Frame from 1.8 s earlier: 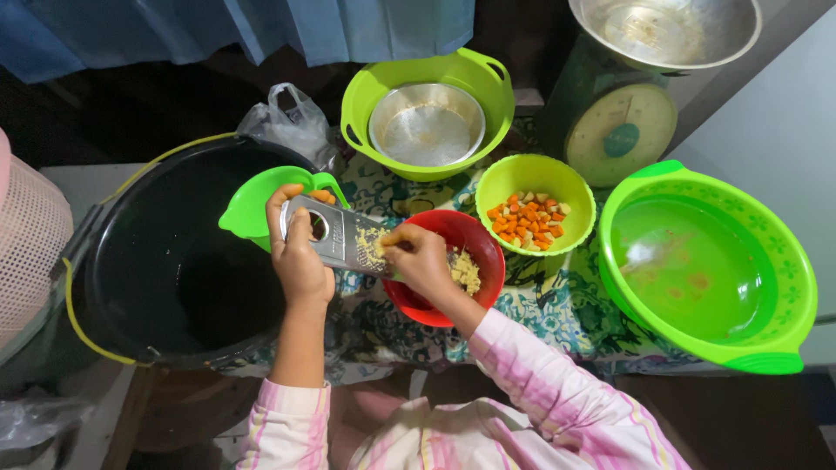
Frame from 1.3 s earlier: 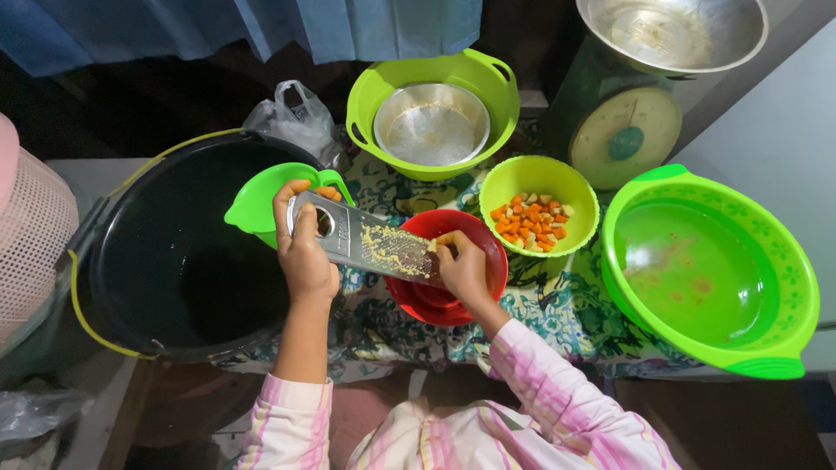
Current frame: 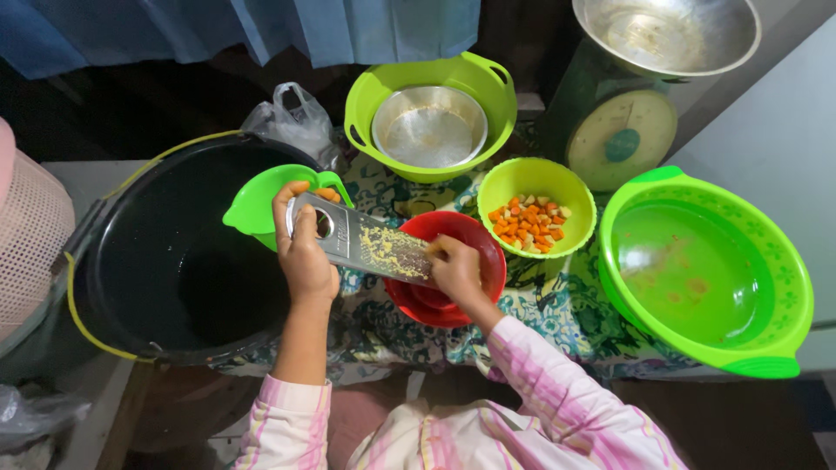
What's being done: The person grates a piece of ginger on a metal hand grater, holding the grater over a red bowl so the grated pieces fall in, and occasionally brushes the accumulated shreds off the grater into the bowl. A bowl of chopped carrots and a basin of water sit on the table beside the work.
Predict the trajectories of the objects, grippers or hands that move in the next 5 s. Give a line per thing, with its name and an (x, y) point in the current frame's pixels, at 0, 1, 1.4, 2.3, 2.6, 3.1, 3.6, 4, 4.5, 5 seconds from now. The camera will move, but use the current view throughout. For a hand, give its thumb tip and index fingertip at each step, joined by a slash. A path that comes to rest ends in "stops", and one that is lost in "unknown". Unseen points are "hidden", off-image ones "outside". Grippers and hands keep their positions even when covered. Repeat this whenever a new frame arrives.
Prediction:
small ginger piece: (430, 253) (423, 251) (397, 253) (422, 253) (438, 252) (410, 260) hidden hidden hidden hidden
right hand: (428, 252)/(426, 249) (424, 252)/(421, 244) (409, 263)/(403, 256) (418, 262)/(417, 258) (440, 252)/(437, 244) (414, 266)/(411, 258) (422, 251)/(407, 225) (473, 261)/(467, 255) (542, 198)/(545, 201) (505, 209)/(485, 195)

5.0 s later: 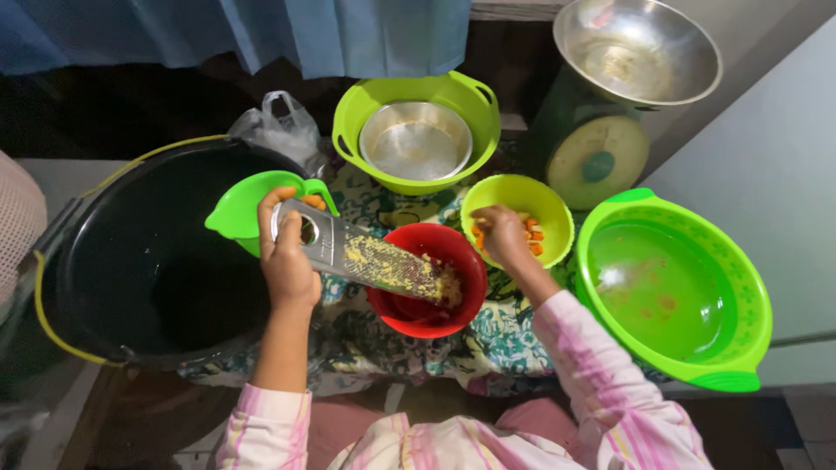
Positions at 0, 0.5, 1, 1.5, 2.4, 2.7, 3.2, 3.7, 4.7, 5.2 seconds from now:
small ginger piece: (478, 222) (425, 273) (427, 263) (418, 265) (424, 278) (372, 262) (387, 257) (385, 257) (398, 254) (407, 256)
right hand: (487, 224)/(468, 210) (420, 267)/(419, 260) (417, 259)/(417, 253) (414, 260)/(411, 253) (419, 272)/(417, 268) (384, 270)/(382, 264) (394, 266)/(389, 261) (391, 268)/(387, 262) (396, 260)/(394, 254) (401, 258)/(400, 253)

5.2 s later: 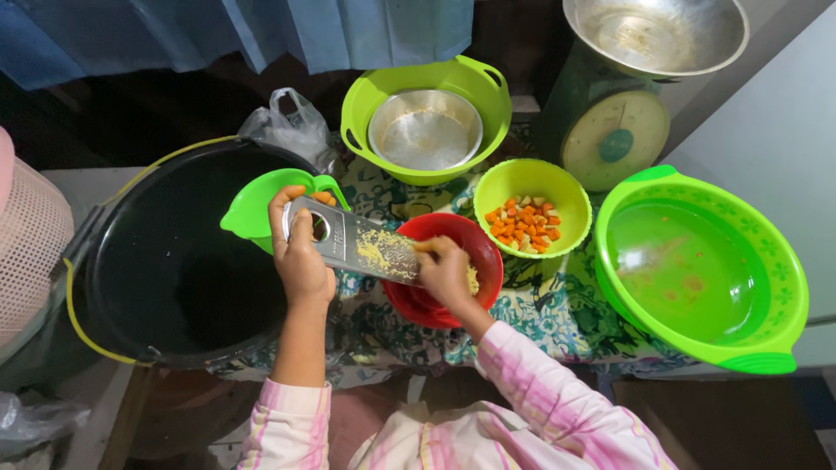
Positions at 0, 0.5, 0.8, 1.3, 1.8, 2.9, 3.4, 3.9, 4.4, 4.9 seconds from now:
small ginger piece: (422, 247) (402, 248) (441, 250) (440, 249) (438, 250) (400, 247) (408, 255) (397, 255) (423, 252) (432, 256)
right hand: (416, 249)/(414, 244) (400, 254)/(400, 248) (432, 249)/(429, 244) (431, 246)/(429, 242) (433, 247)/(430, 243) (404, 257)/(401, 250) (408, 263)/(406, 259) (399, 264)/(397, 259) (422, 257)/(421, 252) (427, 262)/(427, 256)

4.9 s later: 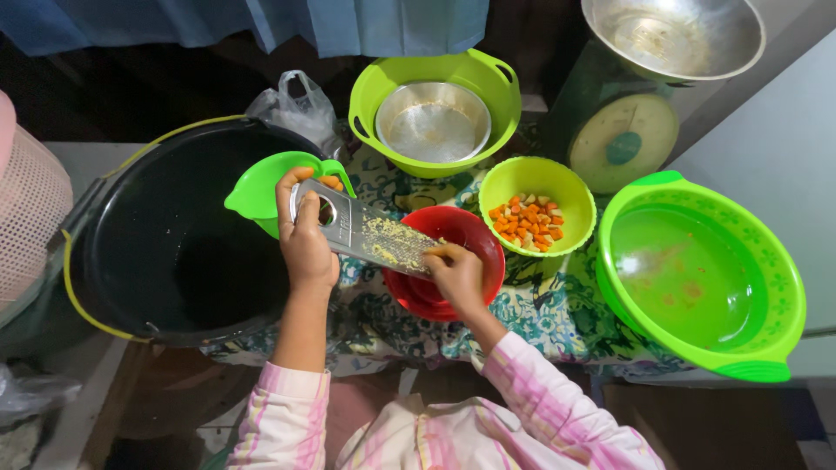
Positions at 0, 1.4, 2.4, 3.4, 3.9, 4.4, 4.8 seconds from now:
small ginger piece: (432, 249) (430, 244) (398, 261) (421, 250) (434, 244) (404, 243) (429, 247)
right hand: (427, 255)/(427, 249) (426, 246)/(424, 244) (405, 263)/(405, 258) (418, 251)/(417, 247) (430, 247)/(428, 243) (405, 249)/(405, 245) (427, 250)/(425, 245)

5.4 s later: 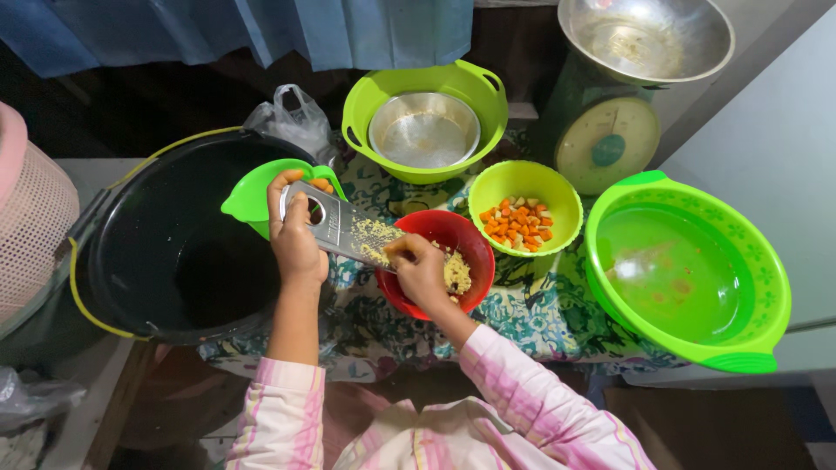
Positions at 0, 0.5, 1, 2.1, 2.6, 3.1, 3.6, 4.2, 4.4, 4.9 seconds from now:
small ginger piece: (391, 249) (433, 253) (415, 243) (385, 243) (393, 242) (409, 248) hidden hidden hidden hidden
left hand: (301, 194)/(298, 173) (301, 194)/(300, 173) (303, 195)/(301, 175) (304, 196)/(302, 175) (294, 202)/(288, 178) (291, 202)/(284, 178) (281, 202)/(273, 176) (283, 202)/(277, 176) (284, 201)/(278, 176) (294, 202)/(289, 178)
right hand: (397, 253)/(392, 248) (428, 254)/(427, 247) (417, 244)/(413, 238) (385, 247)/(386, 241) (400, 251)/(396, 242) (416, 258)/(408, 245) (429, 254)/(424, 246) (494, 200)/(496, 201) (485, 206)/(487, 204) (491, 190)/(480, 182)

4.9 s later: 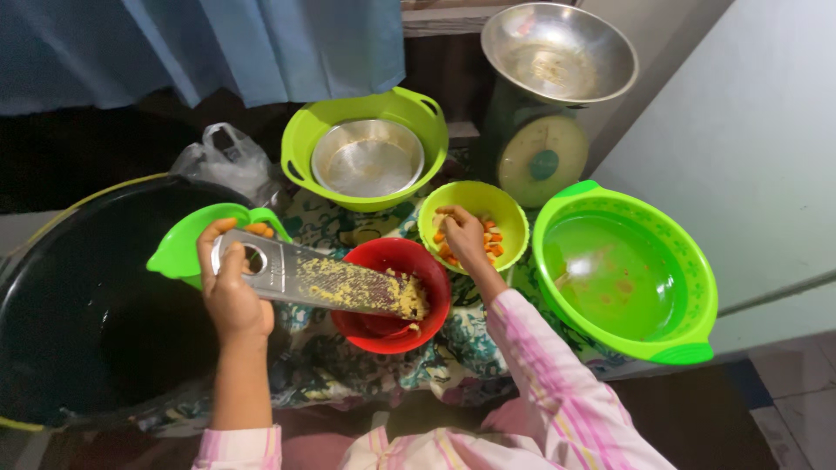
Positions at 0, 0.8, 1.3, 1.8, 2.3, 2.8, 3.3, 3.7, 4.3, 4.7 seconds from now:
small ginger piece: (441, 218) (354, 276) (357, 273) (366, 272) (371, 274) (382, 279) (391, 282) (382, 283) (394, 283) (395, 285)
left hand: (237, 246)/(230, 222) (267, 237)/(261, 216) stops
right hand: (443, 211)/(431, 203) (372, 286)/(367, 279) (372, 283)/(367, 276) (378, 278)/(371, 271) (376, 278)/(370, 271) (385, 280)/(378, 271) (391, 277)/(386, 269) (387, 282)/(377, 277) (393, 280)/(385, 275) (397, 285)/(386, 275)

